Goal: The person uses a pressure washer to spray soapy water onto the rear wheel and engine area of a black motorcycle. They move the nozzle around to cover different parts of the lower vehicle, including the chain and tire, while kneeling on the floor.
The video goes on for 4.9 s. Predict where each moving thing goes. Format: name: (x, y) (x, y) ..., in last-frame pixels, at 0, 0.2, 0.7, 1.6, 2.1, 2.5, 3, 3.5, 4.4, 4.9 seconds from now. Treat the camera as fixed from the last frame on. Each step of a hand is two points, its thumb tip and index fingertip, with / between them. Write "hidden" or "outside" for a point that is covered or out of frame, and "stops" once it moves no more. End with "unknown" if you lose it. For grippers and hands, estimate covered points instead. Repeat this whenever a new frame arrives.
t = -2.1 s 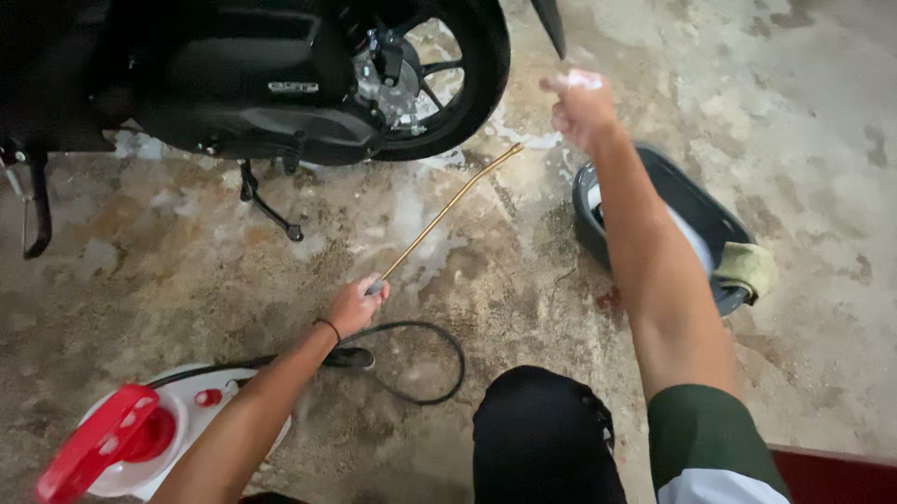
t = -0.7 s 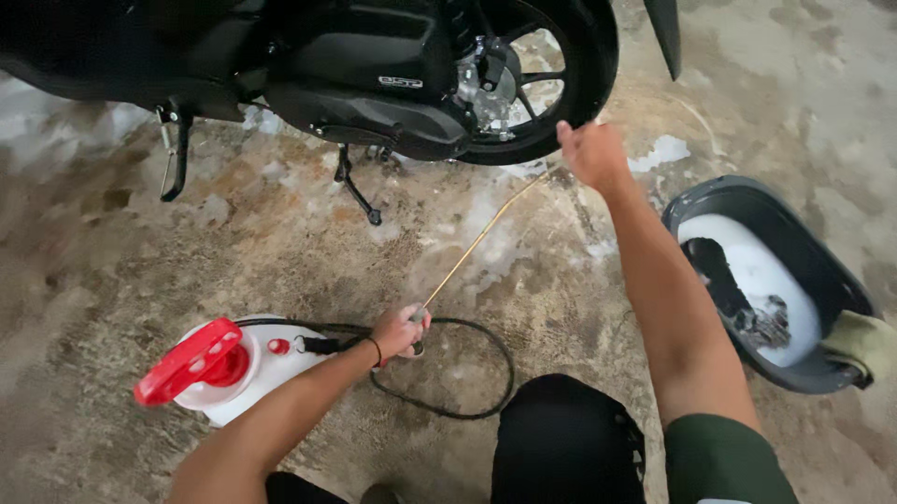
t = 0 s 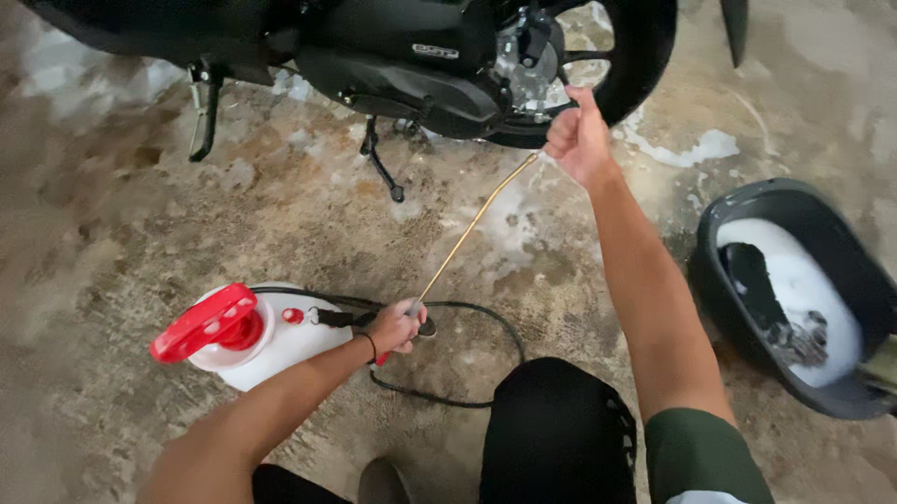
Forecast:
brass spray wand with grey and red handle: (457, 248) (451, 247) (446, 250) (448, 247) (450, 219) (453, 215) (453, 203) (372, 127) (446, 143) (481, 162)
left hand: (414, 325)/(419, 320) (410, 328)/(415, 321) (408, 333)/(413, 325) (411, 325)/(413, 324) (411, 296)/(418, 292) (415, 291)/(420, 287) (424, 281)/(425, 277) (410, 218)/(406, 206) (349, 148)/(344, 142) (318, 140)/(326, 144)
right hand: (573, 88)/(586, 128) (556, 92)/(573, 106) (536, 97)/(555, 138) (549, 97)/(566, 125) (550, 76)/(569, 91) (546, 70)/(567, 84) (529, 112)/(538, 117) (415, 283)/(407, 240) (525, 158)/(535, 130) (550, 173)/(566, 158)

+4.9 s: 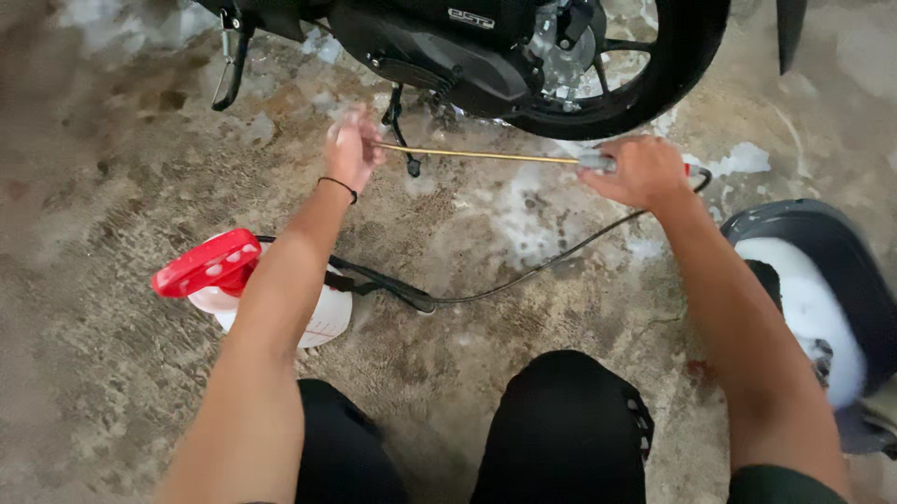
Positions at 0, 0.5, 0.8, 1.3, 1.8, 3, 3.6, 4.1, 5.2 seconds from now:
brass spray wand with grey and red handle: (516, 157) (540, 156) (543, 152) (547, 150) (549, 149) (542, 150) (543, 154) (544, 159) (547, 166)
left hand: (356, 112)/(363, 118) (350, 124)/(362, 112) (341, 159)/(343, 146) (348, 137)/(369, 111) (375, 169)/(374, 122) (364, 144)/(368, 124) (355, 145)/(353, 111) (345, 117)/(344, 127) (344, 120)/(330, 145)
right hand: (585, 178)/(603, 164) (615, 183)/(642, 166) (618, 181)/(648, 164) (622, 183)/(652, 168) (624, 184)/(654, 172) (616, 178)/(649, 162) (621, 187)/(650, 171) (617, 191)/(647, 178) (622, 195)/(650, 183)

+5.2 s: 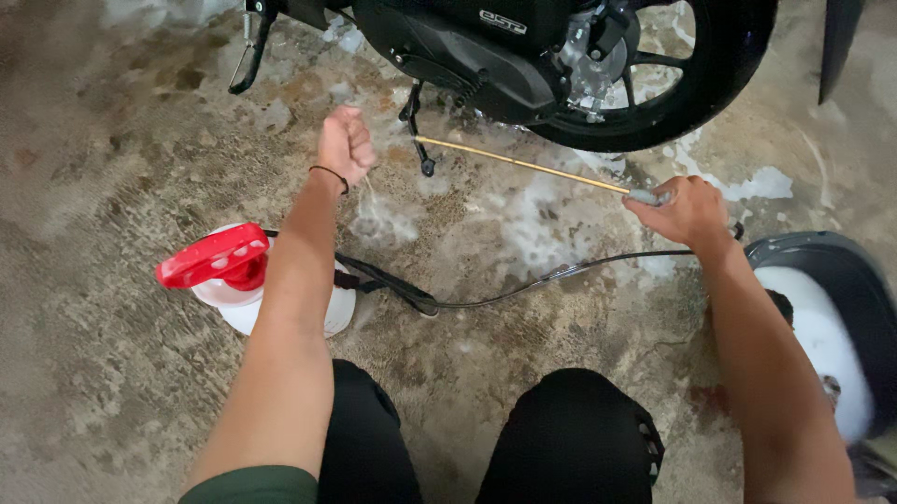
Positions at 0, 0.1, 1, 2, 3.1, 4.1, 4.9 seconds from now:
brass spray wand with grey and red handle: (556, 172) (556, 174) (545, 174) (541, 188) (538, 115) (507, 68) (482, 67)
left hand: (354, 111)/(339, 135) (359, 113)/(342, 136) (383, 128)/(381, 128) (384, 136)/(387, 151) (438, 92)/(451, 107) (538, 117)/(545, 114) (515, 107)/(519, 118)
right hand: (630, 208)/(657, 197) (628, 208)/(655, 200) (616, 208)/(651, 209) (607, 218)/(643, 208) (586, 191)/(627, 213) (540, 193)/(541, 175) (526, 172)/(554, 187)

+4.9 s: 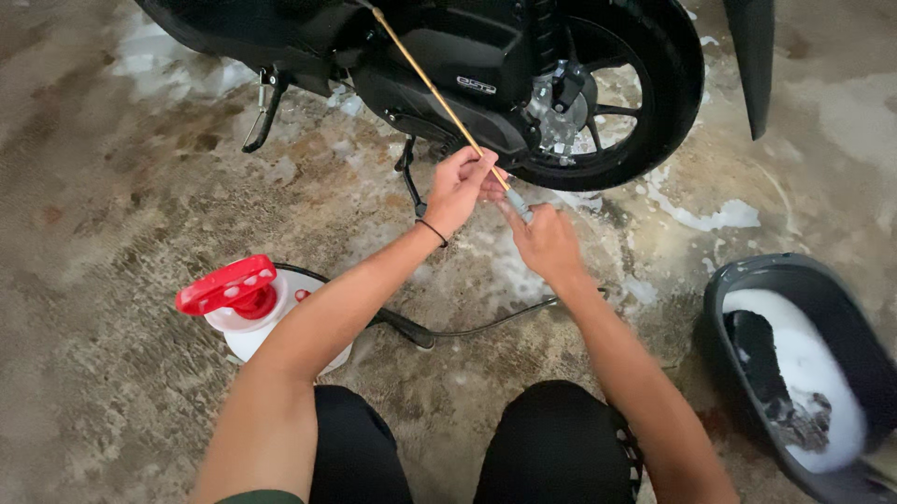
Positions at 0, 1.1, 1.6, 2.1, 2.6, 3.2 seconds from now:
brass spray wand with grey and red handle: (458, 123) (549, 159) (593, 214) (555, 237) (505, 195) (455, 211)
left hand: (489, 155)/(494, 164) (566, 199)/(571, 207) (605, 264)/(606, 273) (581, 287)/(586, 292) (531, 234)/(543, 236) (509, 273)/(515, 263)
right hand: (504, 210)/(531, 223) (566, 277)/(561, 275) (599, 328)/(602, 329) (593, 354)/(602, 346) (561, 305)/(576, 295) (524, 306)/(542, 291)

